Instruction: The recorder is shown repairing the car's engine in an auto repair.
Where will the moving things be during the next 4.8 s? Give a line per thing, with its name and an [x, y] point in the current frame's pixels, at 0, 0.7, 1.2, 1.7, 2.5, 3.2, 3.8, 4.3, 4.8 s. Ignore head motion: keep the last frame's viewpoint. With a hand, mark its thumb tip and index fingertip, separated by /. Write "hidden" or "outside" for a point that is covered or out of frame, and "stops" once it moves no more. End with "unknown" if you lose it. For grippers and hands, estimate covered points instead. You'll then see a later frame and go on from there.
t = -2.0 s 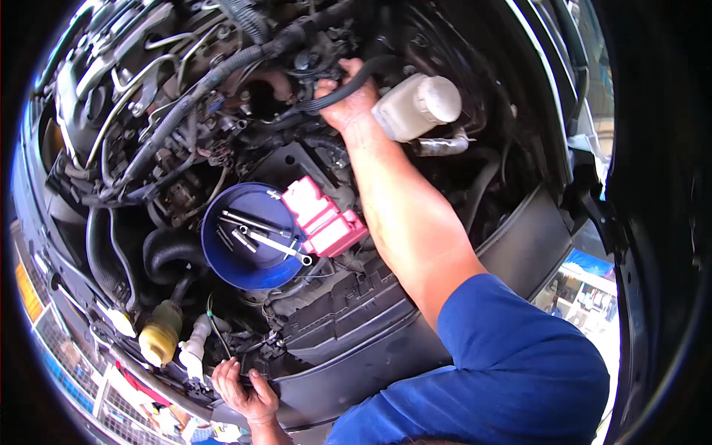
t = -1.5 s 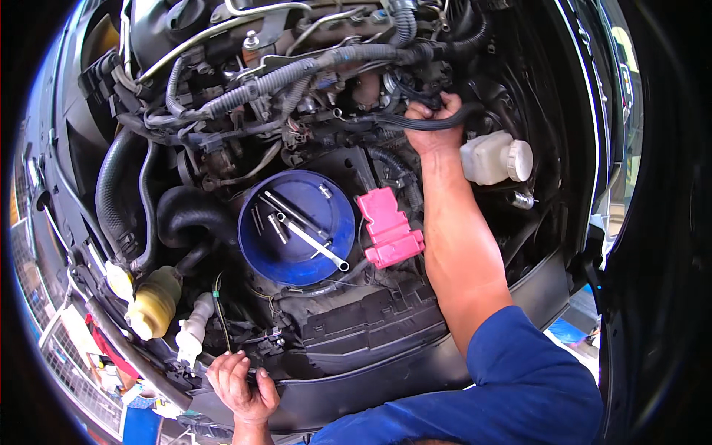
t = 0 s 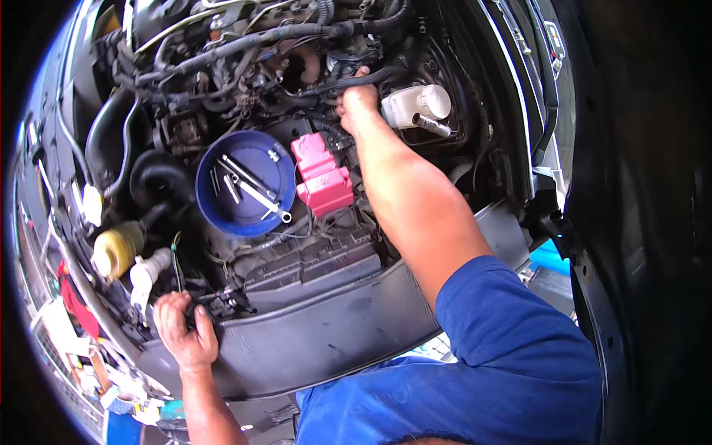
right hand: [363, 67]/[345, 80] [373, 17]/[380, 11] [358, 17]/[372, 14] [369, 18]/[379, 14] [368, 20]/[380, 21] [369, 15]/[377, 16] [362, 17]/[370, 15] [368, 17]/[376, 13] [391, 40]/[394, 42]

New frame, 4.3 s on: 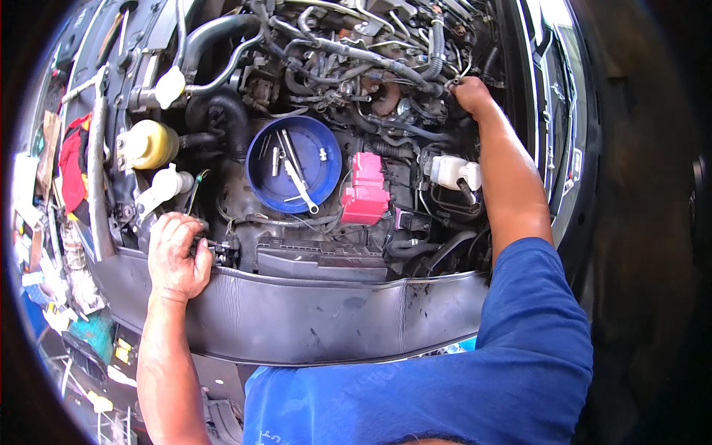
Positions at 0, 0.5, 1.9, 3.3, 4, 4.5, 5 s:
right hand: [449, 85]/[454, 85] [455, 113]/[456, 115] [448, 88]/[454, 95] [446, 90]/[452, 96] [448, 86]/[452, 90] [447, 90]/[450, 97] [446, 87]/[452, 91]

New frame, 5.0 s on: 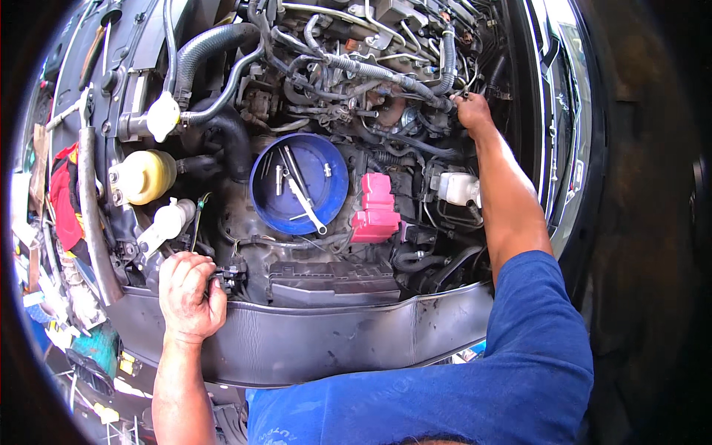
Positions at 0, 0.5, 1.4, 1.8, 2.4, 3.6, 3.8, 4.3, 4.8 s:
left hand: [213, 285]/[211, 267] [214, 284]/[213, 268] [211, 285]/[211, 270] [217, 270]/[215, 255] [478, 83]/[466, 85] [464, 72]/[455, 82] [463, 79]/[453, 91] [455, 85]/[445, 99] [473, 80]/[460, 94]
right hand: [448, 95]/[454, 99] [451, 100]/[456, 106] [448, 95]/[455, 97] [448, 98]/[451, 102] [468, 110]/[474, 111] [446, 67]/[433, 60] [449, 84]/[443, 76] [478, 100]/[481, 97] [454, 93]/[448, 96]

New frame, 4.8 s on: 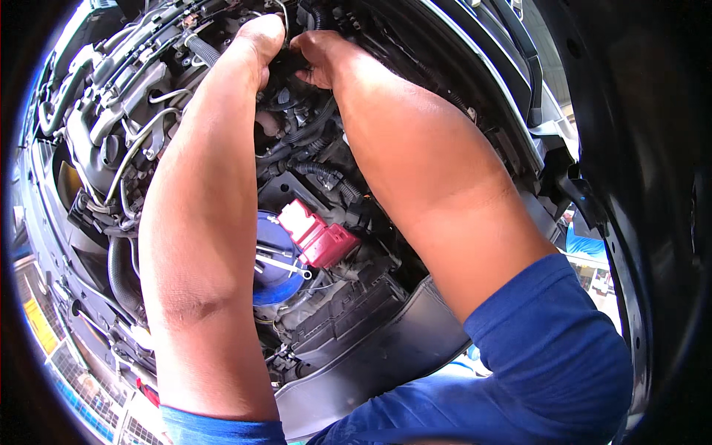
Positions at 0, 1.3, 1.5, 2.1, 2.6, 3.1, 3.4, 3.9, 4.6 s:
left hand: [277, 13]/[292, 32] [288, 4]/[309, 31] outside/[314, 19] outside/[290, 18] outside/[287, 30] outside/[283, 30] outside/[296, 37] outside/[286, 35] outside/[276, 14]
right hand: [284, 40]/[291, 44] [288, 48]/[288, 46] [282, 55]/[279, 49] [272, 51]/[273, 43] [283, 64]/[275, 59] [281, 56]/[280, 42] [267, 58]/[266, 54] [280, 61]/[275, 50] [296, 44]/[294, 43]

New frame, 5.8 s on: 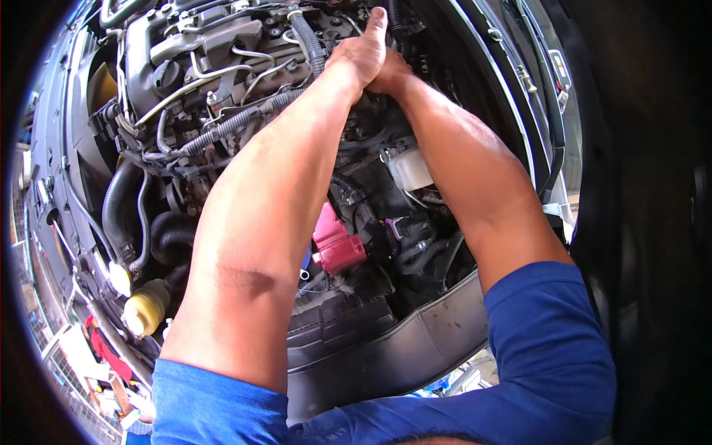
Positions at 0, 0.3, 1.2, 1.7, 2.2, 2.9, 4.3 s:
left hand: [380, 8]/[363, 41] [400, 43]/[369, 56] [274, 320]/[255, 275] [190, 353]/[154, 346] [190, 354]/[161, 342] stops
right hand: [352, 72]/[359, 61] [356, 62]/[359, 58] [382, 61]/[390, 50] [356, 177]/[352, 172] [366, 102]/[365, 103] [359, 98]/[357, 100] [359, 106]/[358, 109]

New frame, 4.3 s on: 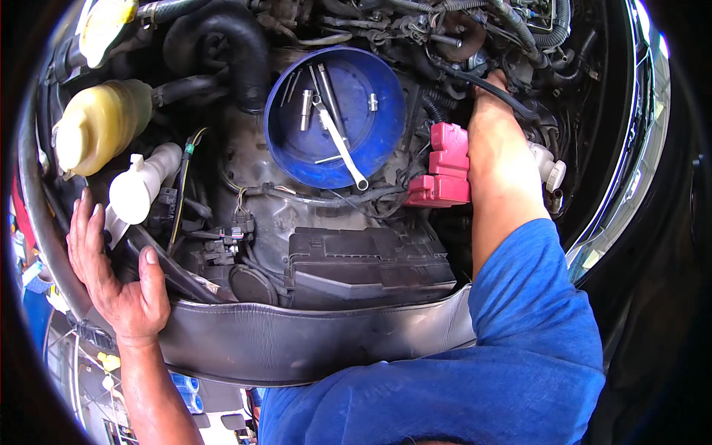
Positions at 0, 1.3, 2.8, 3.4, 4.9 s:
grey-black corrugated engine wiring harness: [506, 13] [506, 13] outside outside outside
left hand: [138, 246]/[97, 198] [145, 226]/[106, 185] [162, 216]/[125, 172] [167, 224]/[125, 178] unknown
right hand: [469, 63]/[466, 64] [463, 77]/[457, 79] outside outside outside

